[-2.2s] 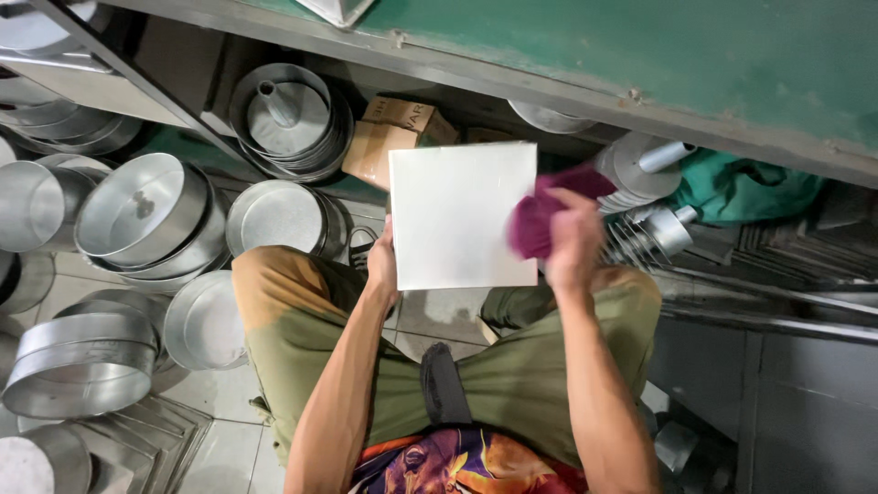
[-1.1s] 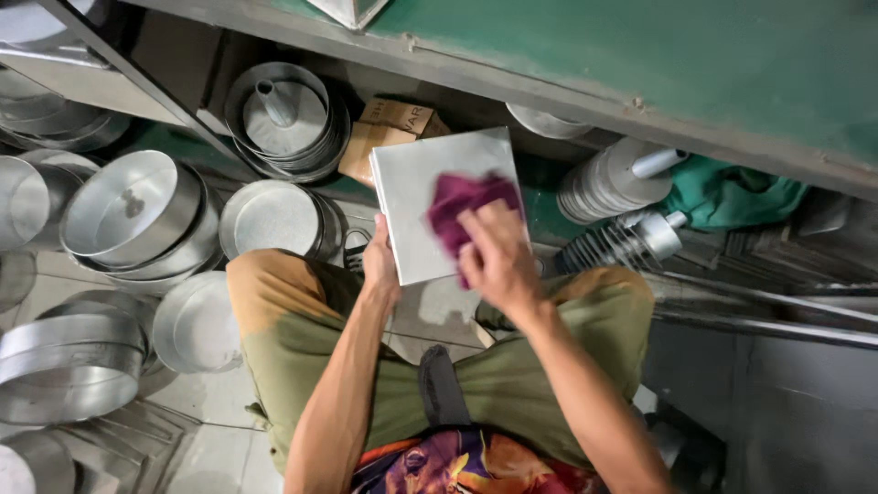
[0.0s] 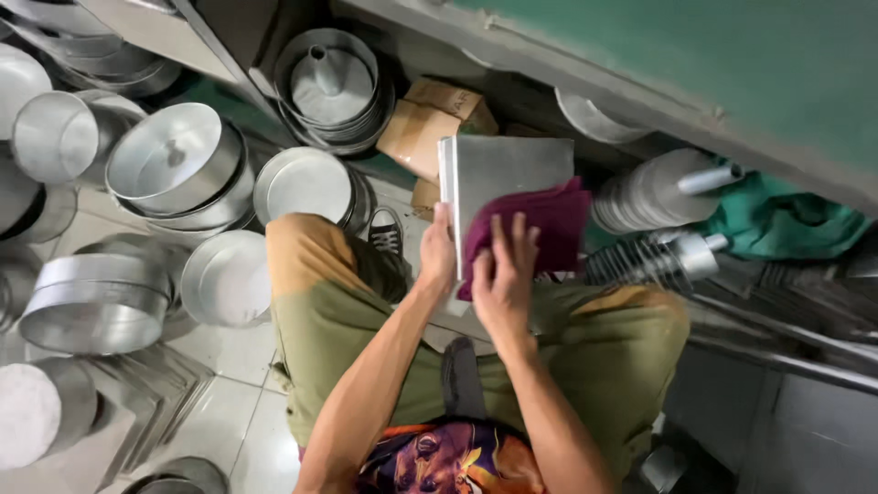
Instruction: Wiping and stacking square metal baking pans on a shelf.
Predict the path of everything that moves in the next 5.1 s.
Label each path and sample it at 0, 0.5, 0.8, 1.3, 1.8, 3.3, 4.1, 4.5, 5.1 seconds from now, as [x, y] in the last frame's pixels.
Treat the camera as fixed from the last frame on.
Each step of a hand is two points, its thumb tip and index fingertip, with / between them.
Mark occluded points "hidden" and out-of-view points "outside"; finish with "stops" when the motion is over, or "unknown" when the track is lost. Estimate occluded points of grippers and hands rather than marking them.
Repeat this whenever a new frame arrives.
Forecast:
square metal baking pan: [508, 206] [489, 211] [487, 187] [509, 179] [520, 226] [523, 244] [511, 232] [516, 242] [498, 230]
maroon cloth: [530, 231] [564, 253] [556, 268] [498, 249] [533, 203] [470, 214] [534, 192] [484, 185] [534, 197]
left hand: [442, 201]/[471, 221] [422, 201]/[438, 219] [407, 184]/[429, 188] [480, 210]/[426, 175] [465, 243]/[447, 162] [463, 237]/[451, 166] [456, 236]/[437, 176] [458, 232]/[450, 169] [449, 224]/[441, 154]
right hand: [485, 254]/[494, 216] [570, 234]/[566, 247] [567, 223]/[549, 228] [461, 275]/[470, 261] [520, 218]/[550, 178] [466, 190]/[469, 164] [530, 180]/[560, 159] [469, 201]/[462, 171] [536, 200]/[536, 178]

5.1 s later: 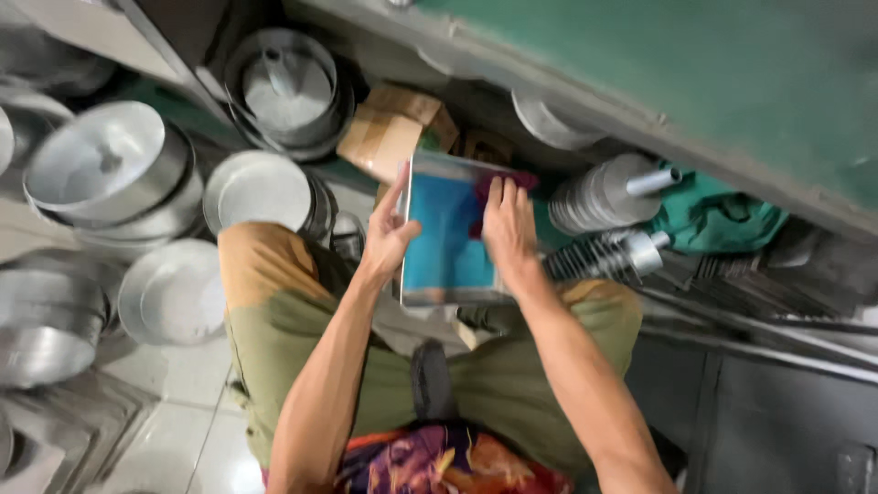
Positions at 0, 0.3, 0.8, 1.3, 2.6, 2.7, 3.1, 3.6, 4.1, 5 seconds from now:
square metal baking pan: [464, 231] [464, 236] [450, 218] [449, 209] [486, 240] [475, 239] [474, 229] [457, 222] [463, 236] [456, 215]
maroon cloth: [497, 198] [500, 221] [485, 261] [413, 264] [436, 194] [425, 213] [501, 194] [448, 252] [427, 244] [470, 225]
left hand: [415, 226]/[406, 154] [419, 234]/[418, 165] [400, 226]/[381, 159] [394, 222]/[367, 161] [422, 206]/[417, 177] [416, 204]/[412, 172] [411, 194]/[404, 165] [395, 191]/[383, 160] [402, 201]/[394, 170] [397, 194]/[384, 163]
right hand: [499, 201]/[498, 180] [508, 232]/[507, 195] [487, 267]/[486, 252] [401, 285]/[393, 271] [428, 199]/[423, 174] [421, 226]/[412, 203] [513, 205]/[508, 175] [446, 271]/[433, 251] [415, 267]/[402, 240] [463, 237]/[454, 220]

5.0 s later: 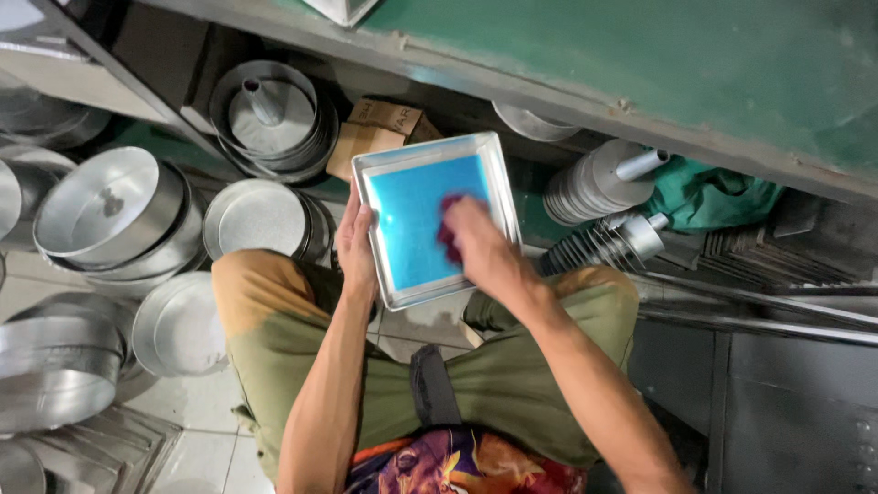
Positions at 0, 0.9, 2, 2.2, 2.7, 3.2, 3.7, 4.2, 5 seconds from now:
square metal baking pan: [436, 220] [447, 260] [467, 239] [427, 221] [394, 192] [407, 204] [406, 225] [610, 183] hidden
maroon cloth: [454, 228] [526, 243] [402, 217] [454, 176] [531, 209] [445, 186] [535, 291] [642, 312] outside
left hand: [376, 206]/[361, 178] [344, 197]/[367, 196] [378, 214]/[400, 215] [348, 203]/[375, 221] [311, 206]/[346, 213] [324, 216]/[358, 220] [313, 207]/[342, 221] [505, 161]/[467, 95] unknown
right hand: [449, 240]/[438, 224] [518, 220]/[502, 199] [359, 226]/[368, 203] [454, 169]/[456, 158] [532, 185]/[566, 176] [434, 201]/[424, 192] [515, 277]/[512, 233] [683, 281]/[686, 231] outside

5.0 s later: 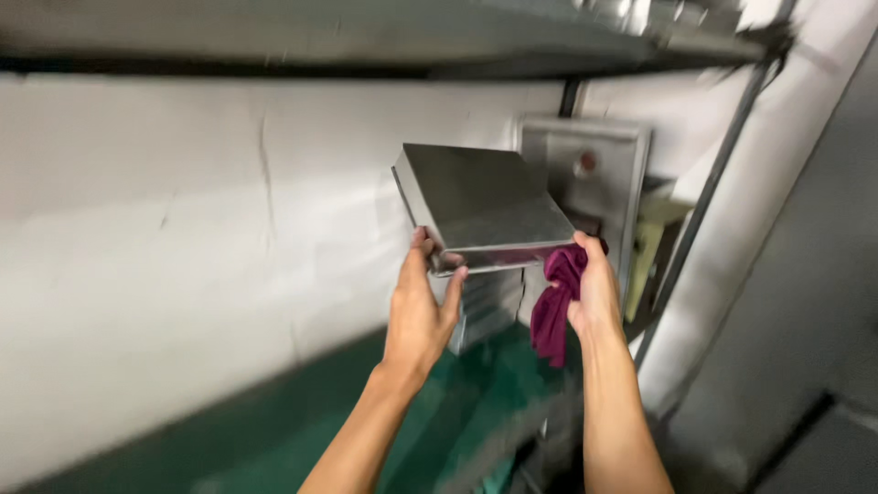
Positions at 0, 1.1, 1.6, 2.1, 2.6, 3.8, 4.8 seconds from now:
square metal baking pan: [483, 209] [463, 172] [461, 170] [459, 168] [459, 168] hidden hidden
maroon cloth: [557, 298] [531, 202] [531, 211] [462, 270] outside outside outside
left hand: [467, 272]/[422, 231] [466, 217]/[439, 186] [464, 211]/[428, 185] [431, 349]/[421, 308] outside outside outside
right hand: [574, 235]/[572, 254] [513, 163]/[530, 170] [511, 173]/[531, 174] [500, 240]/[482, 243] outside outside outside

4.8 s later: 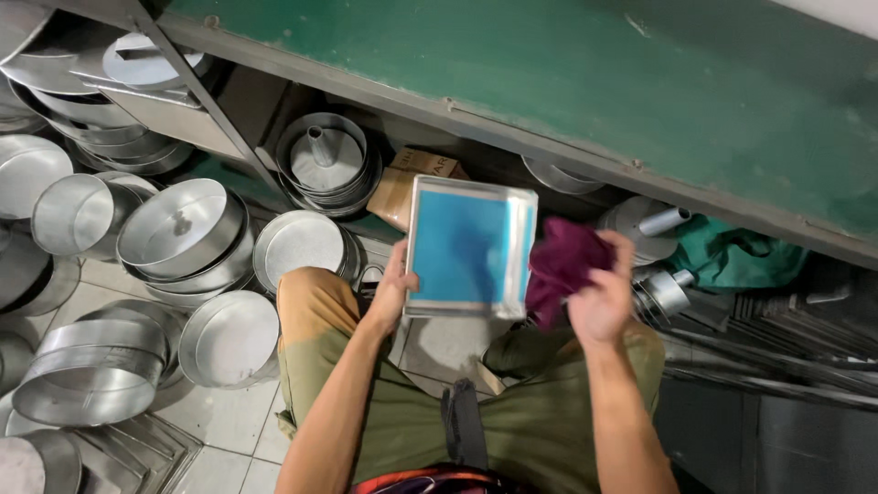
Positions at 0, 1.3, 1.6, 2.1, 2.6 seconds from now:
square metal baking pan: [471, 248] [492, 251] [462, 235] [487, 253] [491, 249]
maroon cloth: [562, 268] [453, 227] [425, 262] [447, 241] [444, 225]
left hand: [416, 291]/[419, 243] [434, 300]/[432, 227] [407, 287]/[395, 214] [425, 295]/[428, 219] [433, 293]/[432, 215]
right hand: [591, 270]/[604, 234] [444, 234]/[444, 194] [439, 291]/[411, 261] [445, 248]/[440, 198] [429, 223]/[440, 181]

